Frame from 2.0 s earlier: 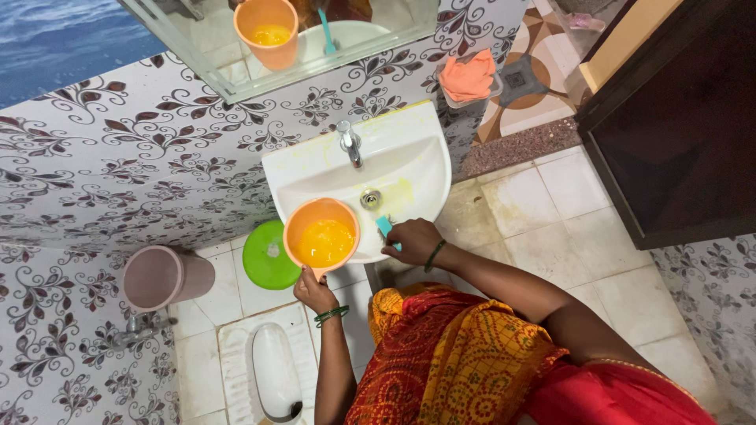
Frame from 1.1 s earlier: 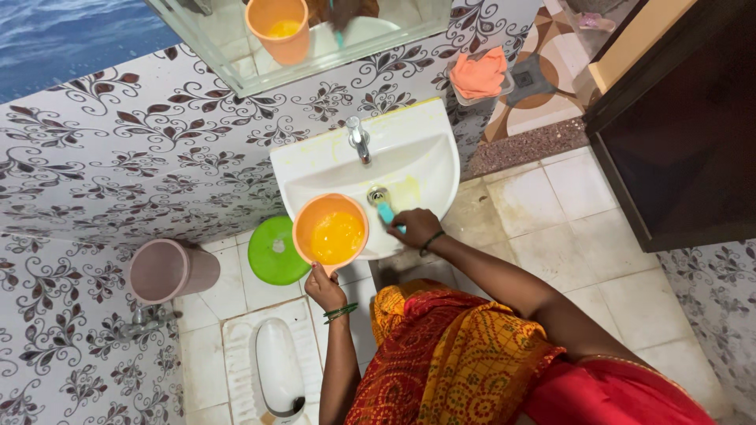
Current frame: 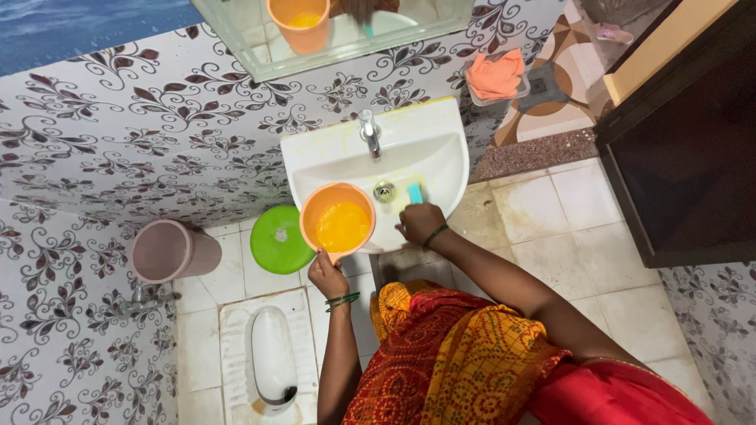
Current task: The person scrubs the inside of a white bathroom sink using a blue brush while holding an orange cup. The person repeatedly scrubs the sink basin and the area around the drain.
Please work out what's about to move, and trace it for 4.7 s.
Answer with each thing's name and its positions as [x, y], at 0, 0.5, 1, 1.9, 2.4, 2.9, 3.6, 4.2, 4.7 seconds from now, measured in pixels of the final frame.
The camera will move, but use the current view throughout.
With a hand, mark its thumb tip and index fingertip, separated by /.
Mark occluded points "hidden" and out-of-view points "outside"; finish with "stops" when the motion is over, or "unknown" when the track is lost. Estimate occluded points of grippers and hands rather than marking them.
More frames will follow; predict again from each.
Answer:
blue scrub brush: [416, 197] [402, 199] [387, 200] [418, 208] [407, 220] [401, 224] [405, 193] [405, 189] [412, 191]
right hand: [398, 229]/[407, 226] [393, 223]/[401, 220] [380, 219]/[386, 216] [405, 237]/[414, 235] [401, 246]/[409, 243] [395, 253]/[406, 250] [391, 223]/[402, 223] [393, 214]/[404, 216] [401, 222]/[409, 222]

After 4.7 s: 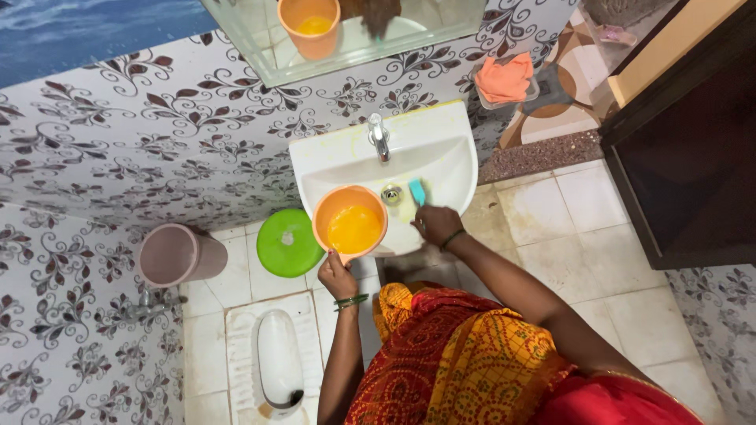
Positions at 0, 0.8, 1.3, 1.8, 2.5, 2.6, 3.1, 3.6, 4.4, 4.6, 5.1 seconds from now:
blue scrub brush: [419, 196] [420, 221] [414, 224] [415, 220] [411, 225] [416, 202] [421, 213] [416, 225] [429, 187] [405, 233] [401, 233]
right hand: [409, 227]/[417, 226] [410, 248]/[421, 248] [410, 253]/[418, 251] [407, 245]/[415, 244] [409, 250]/[416, 247] [408, 231]/[415, 229] [410, 240]/[418, 237] [414, 245]/[422, 242] [413, 222]/[422, 219] [408, 248]/[414, 245] [408, 240]/[413, 237]

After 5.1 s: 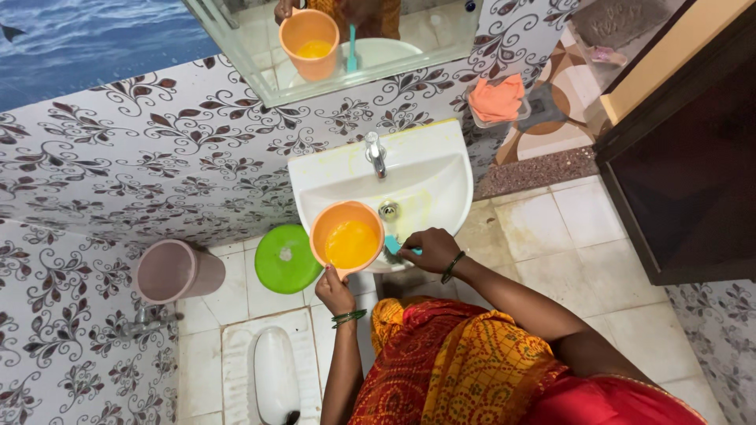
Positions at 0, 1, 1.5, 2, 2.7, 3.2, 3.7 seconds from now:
blue scrub brush: [396, 247] [396, 247] [396, 240] [392, 226] [403, 245] [417, 226] [430, 208]
right hand: [403, 254]/[408, 251] [399, 247]/[405, 245] [390, 244]/[395, 241] [393, 239]/[398, 237] [406, 259]/[414, 256] [408, 254]/[416, 252] [415, 241]/[424, 240]

